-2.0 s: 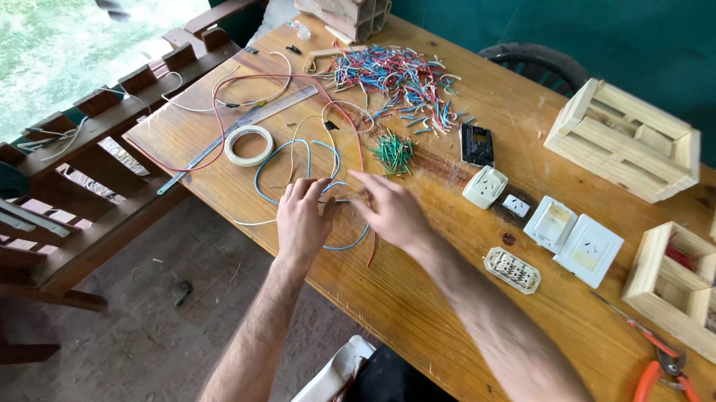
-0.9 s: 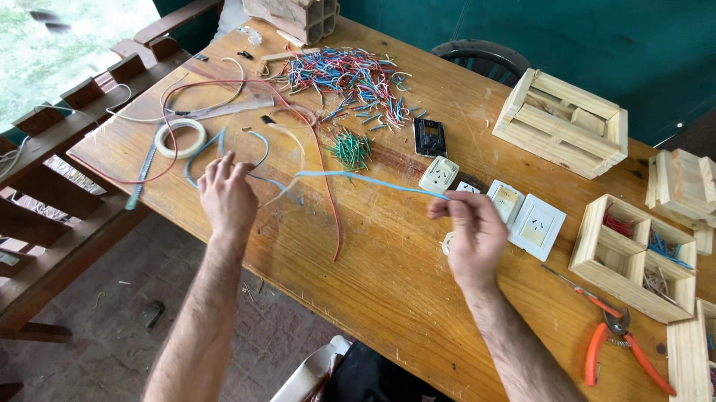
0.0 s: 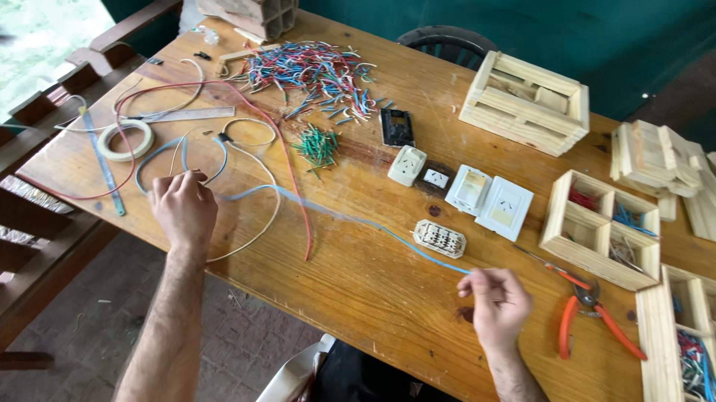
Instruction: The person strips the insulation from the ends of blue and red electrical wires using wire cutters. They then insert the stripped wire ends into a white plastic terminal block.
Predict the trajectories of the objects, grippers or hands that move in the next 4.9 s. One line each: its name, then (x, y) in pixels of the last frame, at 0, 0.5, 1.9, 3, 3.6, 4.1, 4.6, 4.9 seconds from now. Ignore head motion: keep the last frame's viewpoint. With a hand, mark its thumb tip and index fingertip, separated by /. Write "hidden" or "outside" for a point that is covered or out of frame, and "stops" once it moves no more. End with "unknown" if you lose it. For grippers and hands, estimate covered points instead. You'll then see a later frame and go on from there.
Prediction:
long blue wire: (241, 195) (279, 206) (288, 176) stops
left hand: (197, 188)/(204, 180) (418, 272)/(420, 257) (413, 223)/(413, 219) stops
right hand: (475, 273)/(472, 282) (469, 281)/(464, 285) (464, 243)/(464, 242) stops

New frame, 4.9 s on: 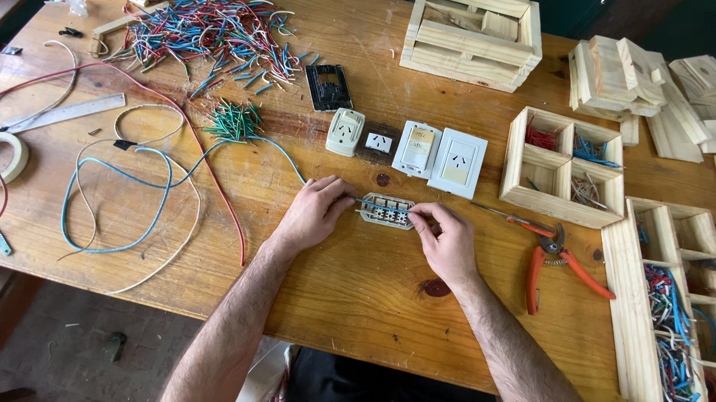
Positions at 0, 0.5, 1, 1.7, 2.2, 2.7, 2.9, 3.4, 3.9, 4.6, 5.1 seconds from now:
long blue wire: (187, 176) (190, 175) (220, 200) (220, 221) (214, 224) (217, 221) (218, 220) (218, 221) (217, 223) (231, 232) (250, 231)
orange-handled wire cutters: (552, 254) (552, 254) (552, 254) (523, 302) (412, 285) (407, 289) (406, 287) (407, 286) (406, 290) (408, 283) (398, 281)
left hand: (355, 200)/(353, 197) (358, 206)/(359, 201) (368, 251)/(369, 248) (376, 271)/(376, 274) (369, 267)/(369, 269) (374, 268)/(372, 273) (373, 267)/(369, 274) (376, 269)/(372, 272) (379, 272)/(370, 280) (377, 276)/(380, 287) (365, 271)/(368, 276)
right hand: (411, 212)/(410, 212) (417, 213)/(416, 211) (481, 245)/(489, 232) (519, 335)/(537, 309) (419, 317)/(415, 282) (417, 315)/(409, 283) (416, 316)/(409, 282) (418, 313)/(410, 287) (410, 312)/(407, 292) (411, 299)/(406, 269) (405, 302)/(400, 267)

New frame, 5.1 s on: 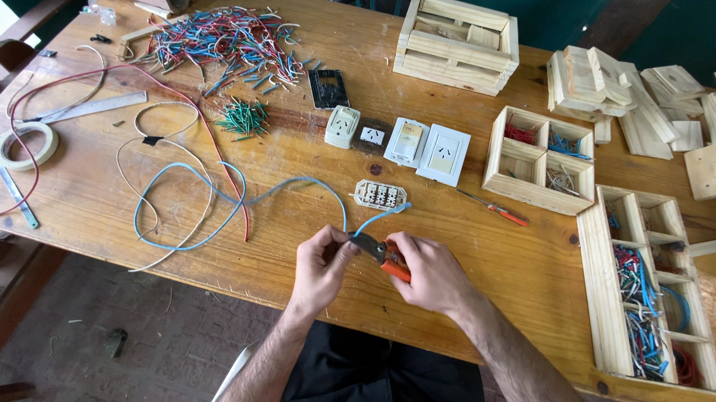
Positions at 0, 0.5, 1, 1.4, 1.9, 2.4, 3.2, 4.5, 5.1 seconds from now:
long blue wire: (253, 202) (222, 184) (226, 187) (245, 201) (247, 199) (244, 189) (253, 185) (251, 183) (252, 190)
orange-handled wire cutters: (386, 258) (380, 264) (376, 262) (376, 251) (372, 255) (371, 265) (358, 258) (362, 255) (375, 248)
left hand: (355, 242)/(357, 246) (348, 233)/(343, 248) (345, 234)/(343, 237) (338, 233)/(343, 235) (337, 234)/(338, 235) (338, 234)/(335, 240) (327, 228)/(326, 233) (322, 231)/(321, 238) (331, 228)/(338, 232)
right hand: (391, 273)/(387, 241) (384, 286)/(393, 268) (378, 280)/(379, 260) (379, 261)/(374, 234) (374, 273)/(371, 243) (373, 284)/(374, 257) (363, 278)/(363, 241) (376, 277)/(368, 240) (381, 261)/(371, 228)

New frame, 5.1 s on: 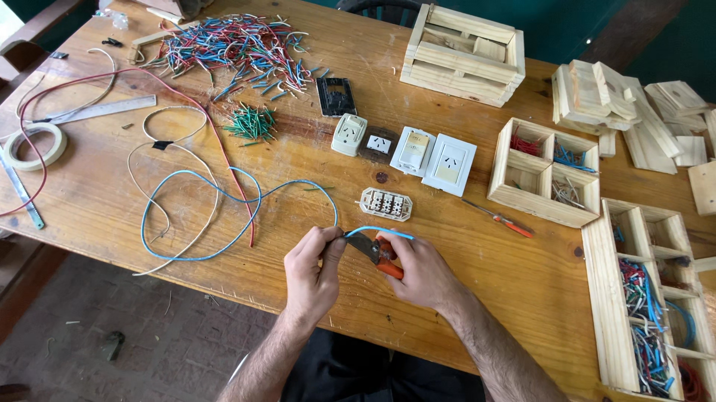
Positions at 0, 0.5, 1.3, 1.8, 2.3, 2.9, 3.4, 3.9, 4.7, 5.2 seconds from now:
long blue wire: (263, 195) (265, 194) (265, 193) (265, 185) (267, 183) (252, 176) (252, 176) (256, 187) (270, 200) (267, 200)
orange-handled wire cutters: (381, 256) (386, 260) (383, 257) (391, 256) (393, 256) (381, 258) (376, 257) (374, 256) (364, 226) (337, 210)
left hand: (340, 236)/(346, 240) (358, 237)/(354, 237) (348, 230)/(351, 231) (357, 235)/(356, 235) (362, 235)/(361, 236) (356, 224)/(355, 233) (351, 230)/(349, 236) (344, 230)/(352, 236) (331, 230)/(337, 242) (336, 246)/(334, 263)
right hand: (387, 269)/(378, 236) (375, 268)/(371, 261) (376, 266)/(372, 251) (392, 267)/(388, 240) (394, 265)/(393, 240) (373, 273)/(386, 272) (371, 275)/(379, 267) (374, 272)/(374, 242) (362, 212)/(359, 201) (313, 223)/(316, 207)

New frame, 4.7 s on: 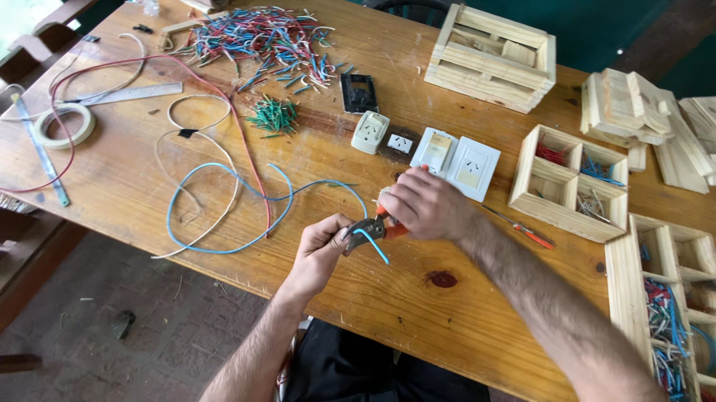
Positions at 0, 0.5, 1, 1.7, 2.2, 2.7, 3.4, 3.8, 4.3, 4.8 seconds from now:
long blue wire: (291, 194) (288, 194) (286, 193) (270, 173) (266, 171) (262, 169) (264, 170) (268, 173) (269, 175) (272, 178)
orange-handled wire cutters: (384, 227) (360, 209) (377, 185) (428, 257) (390, 269) (386, 266) (385, 261) (389, 246) (382, 247) (382, 251)
left hand: (349, 228)/(354, 241) (354, 245)/(350, 261) (351, 240)/(356, 248) (360, 234)/(356, 237) (361, 233)/(357, 237) (359, 227)/(355, 233) (353, 229)/(355, 232) (347, 223)/(357, 232) (346, 225)/(355, 231) (359, 227)/(360, 229)
right hand: (382, 213)/(380, 201) (334, 220)/(339, 205) (388, 147)/(372, 151) (413, 269)/(425, 271) (377, 283)/(393, 280) (373, 276)/(392, 284) (376, 271)/(390, 273) (385, 256)/(388, 240) (377, 260)/(381, 244) (379, 265)/(382, 255)

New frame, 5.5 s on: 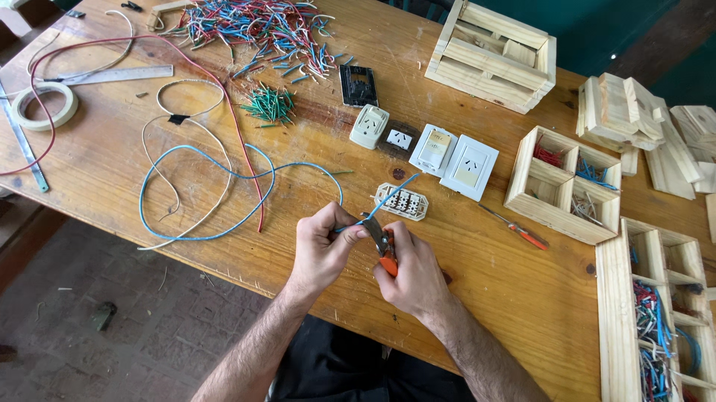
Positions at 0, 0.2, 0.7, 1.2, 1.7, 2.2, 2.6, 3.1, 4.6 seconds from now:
left hand: (366, 226)/(357, 230) (367, 225)/(358, 228) (360, 221)/(363, 227) (363, 224)/(365, 225) (365, 222)/(365, 225) (365, 219)/(364, 227) (363, 220)/(364, 228) (360, 223)/(362, 228) (351, 217)/(357, 221)
right hand: (383, 259)/(385, 240) (385, 263)/(381, 245) (390, 270)/(379, 244) (393, 267)/(385, 244) (390, 268)/(386, 250) (387, 266)/(391, 258) (385, 266)/(394, 260) (383, 266)/(393, 259) (387, 262)/(393, 251)

